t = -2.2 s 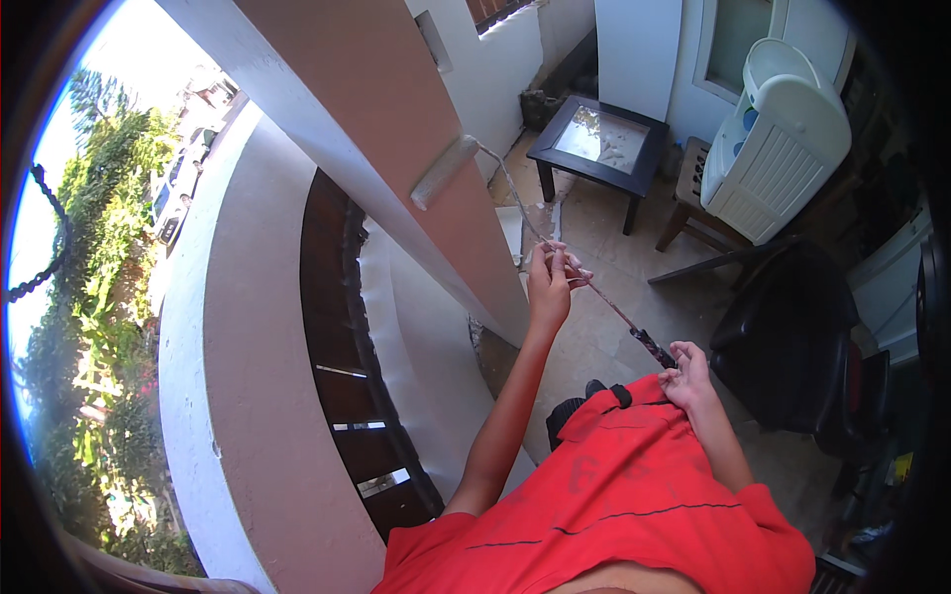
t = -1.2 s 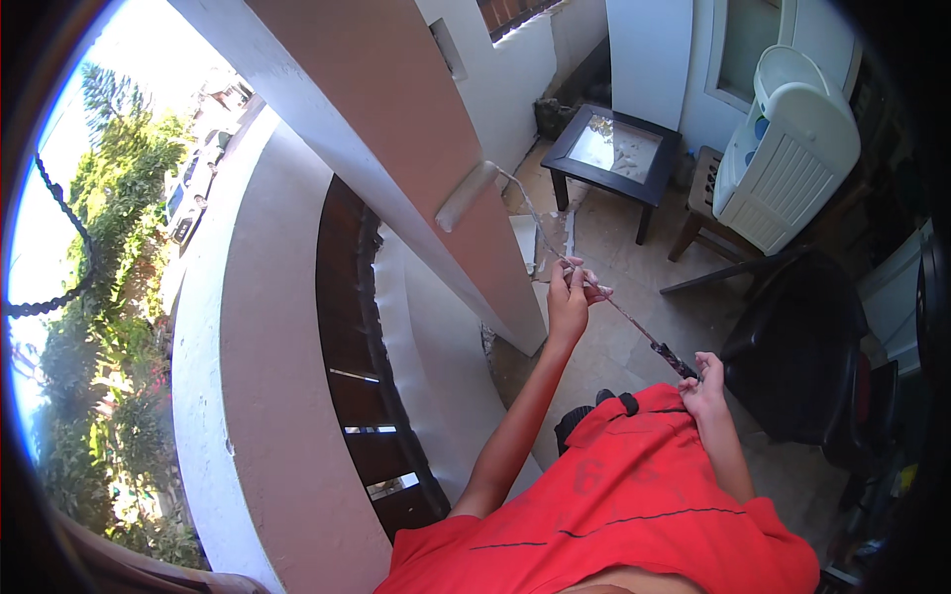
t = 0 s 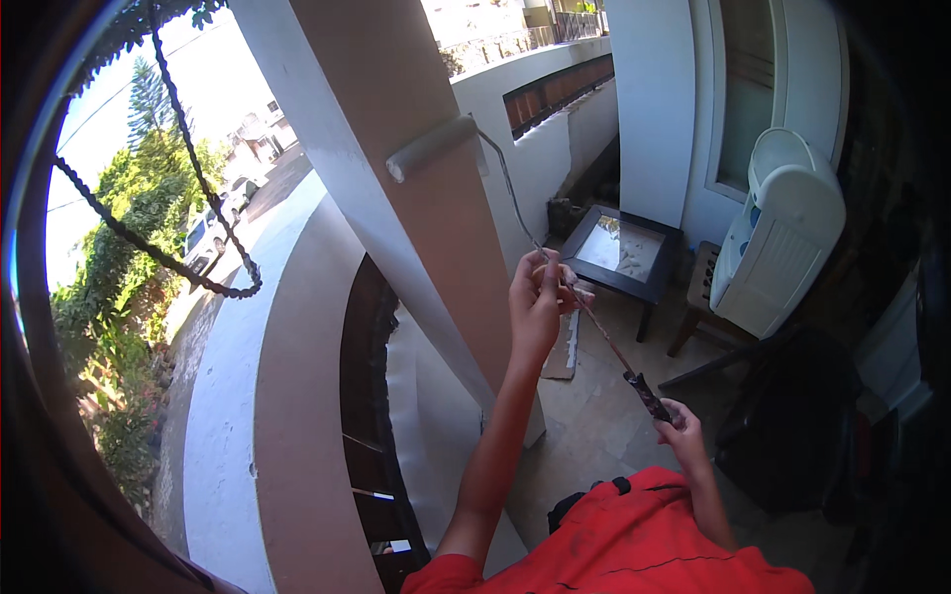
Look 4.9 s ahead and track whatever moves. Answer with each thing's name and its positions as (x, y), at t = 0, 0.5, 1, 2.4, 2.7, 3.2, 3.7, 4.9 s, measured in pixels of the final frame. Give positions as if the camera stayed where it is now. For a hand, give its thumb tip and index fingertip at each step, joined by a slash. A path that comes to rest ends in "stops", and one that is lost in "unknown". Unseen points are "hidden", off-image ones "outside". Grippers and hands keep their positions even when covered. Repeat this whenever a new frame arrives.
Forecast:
long-handled paint roller: (550, 258) (583, 361) (598, 391) (581, 334) (583, 376) (583, 370) (575, 335) (582, 365)
left hand: (554, 260)/(559, 256) (587, 357)/(588, 354) (591, 383)/(592, 380) (558, 316)/(575, 319) (562, 360)/(576, 364) (565, 350)/(577, 356) (560, 323)/(576, 327) (567, 347)/(579, 353)
right hand: (657, 424)/(664, 405) (694, 464)/(706, 452) (716, 463)/(725, 448) (698, 450)/(706, 441) (700, 464)/(709, 456) (697, 459)/(708, 454) (693, 449)/(705, 445) (698, 455)/(710, 452)

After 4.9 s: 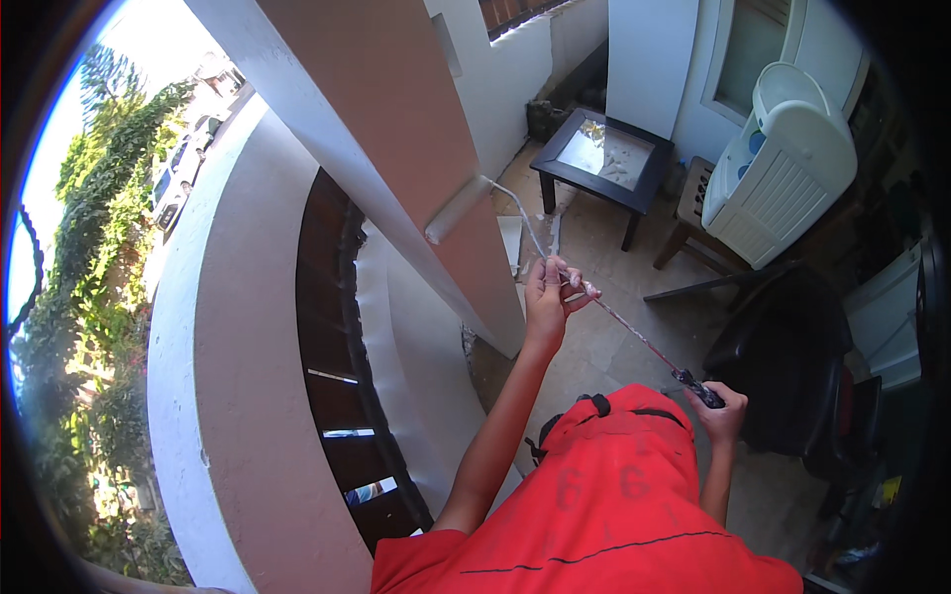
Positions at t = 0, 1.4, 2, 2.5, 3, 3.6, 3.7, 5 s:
long-handled paint roller: (568, 281) (568, 312) (572, 263) (576, 310) (573, 249) (573, 284) (573, 289) (563, 275)
left hand: (551, 261)/(565, 267) (547, 290)/(559, 293) (552, 241)/(565, 246) (552, 290)/(561, 292) (556, 233)/(567, 232) (554, 265)/(564, 267) (554, 269)/(564, 271) (546, 255)/(561, 260)
right hand: (691, 389)/(704, 387) (680, 399)/(691, 396) (676, 385)/(688, 383) (696, 390)/(710, 388) (707, 372)/(722, 370) (692, 390)/(708, 390) (693, 391)/(709, 390) (673, 391)/(686, 390)

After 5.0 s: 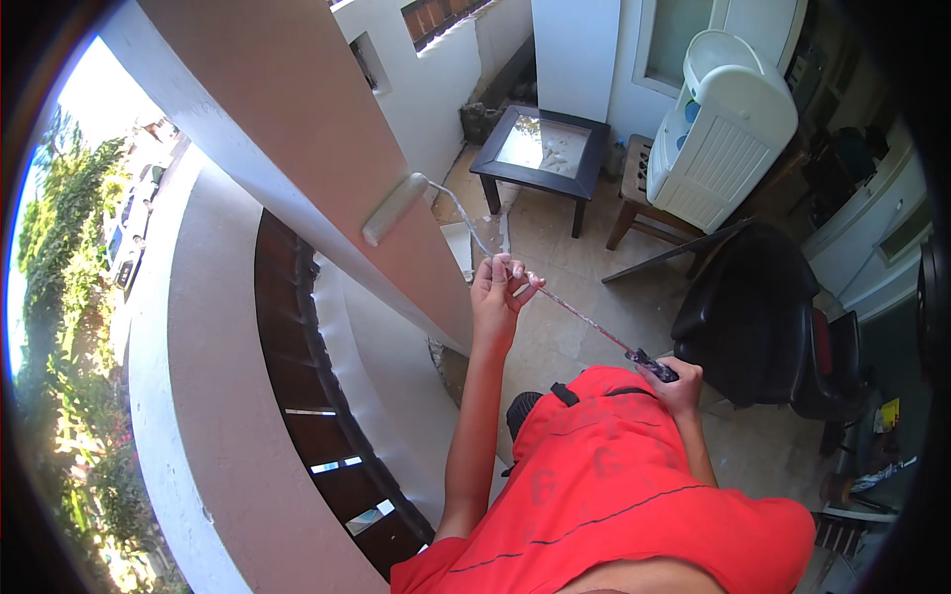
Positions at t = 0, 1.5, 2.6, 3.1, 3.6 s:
long-handled paint roller: (516, 276) (559, 184) (470, 140) (433, 142) (427, 117)
left hand: (495, 261)/(511, 263) (576, 171)/(583, 173) (468, 132)/(472, 135) (423, 134)/(428, 140) (407, 121)/(411, 126)
right hand: (644, 367)/(657, 364) (647, 277)/(654, 287) (579, 156)/(586, 158) (532, 139)/(535, 138) (513, 103)/(515, 104)

